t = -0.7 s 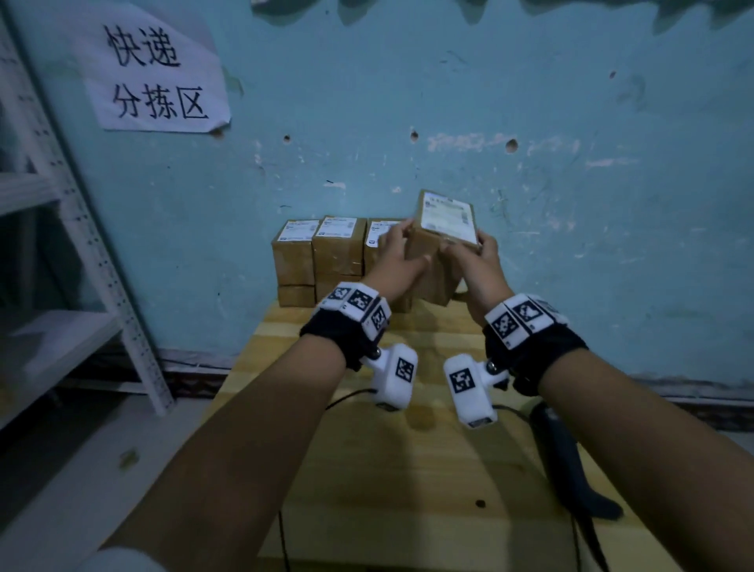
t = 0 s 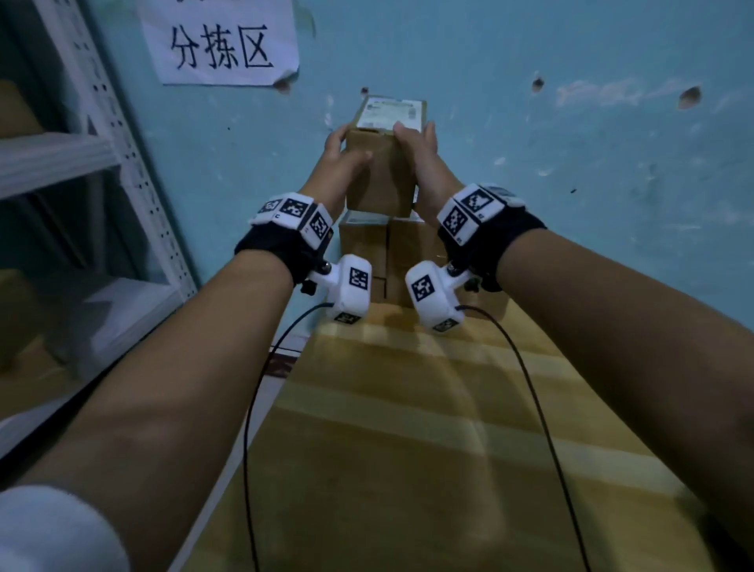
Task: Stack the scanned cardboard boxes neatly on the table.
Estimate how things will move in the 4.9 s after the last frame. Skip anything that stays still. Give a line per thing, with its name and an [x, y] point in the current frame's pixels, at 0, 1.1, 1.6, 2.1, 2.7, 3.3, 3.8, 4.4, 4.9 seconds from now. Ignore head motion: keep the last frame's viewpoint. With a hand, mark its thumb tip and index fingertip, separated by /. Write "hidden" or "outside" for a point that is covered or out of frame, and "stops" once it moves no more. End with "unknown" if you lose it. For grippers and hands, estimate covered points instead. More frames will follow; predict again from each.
cardboard box with white label: [384, 159] [358, 183] [367, 184] stops
black handheld barcode scanner: outside outside outside outside outside outside outside [702, 421] [586, 348]
left hand: [375, 158]/[356, 133] [330, 180]/[346, 185] [339, 183]/[357, 192] [323, 179]/[324, 197] [360, 241]/[349, 241] [580, 374]/[541, 344] [748, 555]/[681, 485] [492, 467]/[502, 403] [482, 434]/[491, 377]
right hand: [394, 134]/[428, 133] [349, 173]/[391, 158] [362, 176]/[396, 154] [389, 166]/[410, 137] [547, 269]/[579, 231] [743, 465]/outside outside [624, 450]/[657, 388] [553, 381]/[573, 353]

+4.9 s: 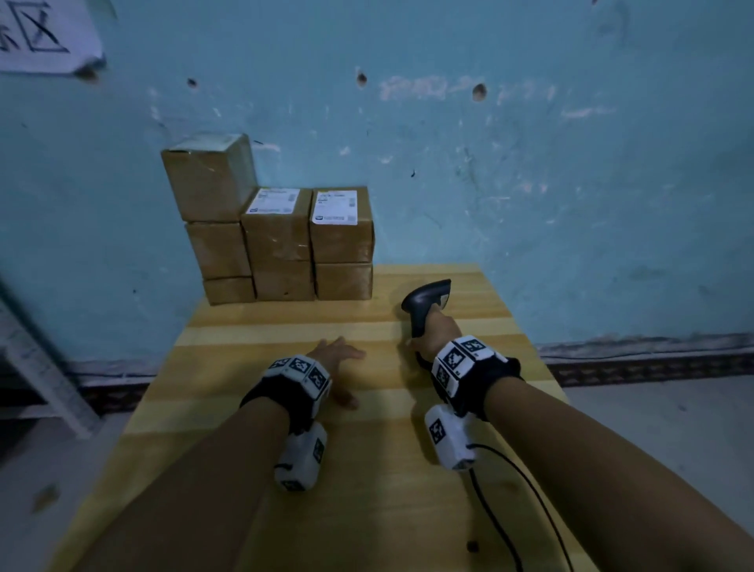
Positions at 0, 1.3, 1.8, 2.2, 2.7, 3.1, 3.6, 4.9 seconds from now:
black handheld barcode scanner: [422, 307] [417, 301] [418, 312] [421, 313] [424, 311] [432, 331] [456, 398] [457, 388]
left hand: [355, 405]/[362, 351] [352, 407]/[359, 349] [353, 404]/[359, 349] [421, 365]/[412, 322] [421, 362]/[408, 314] [417, 375]/[411, 331] [437, 445]/[430, 383] [440, 439]/[431, 379]
right hand: [410, 342]/[426, 316] [412, 333]/[429, 306] [408, 361]/[432, 310] [418, 349]/[433, 310] [418, 353]/[435, 310] [426, 378]/[441, 337] [438, 448]/[461, 393] [442, 441]/[467, 390]

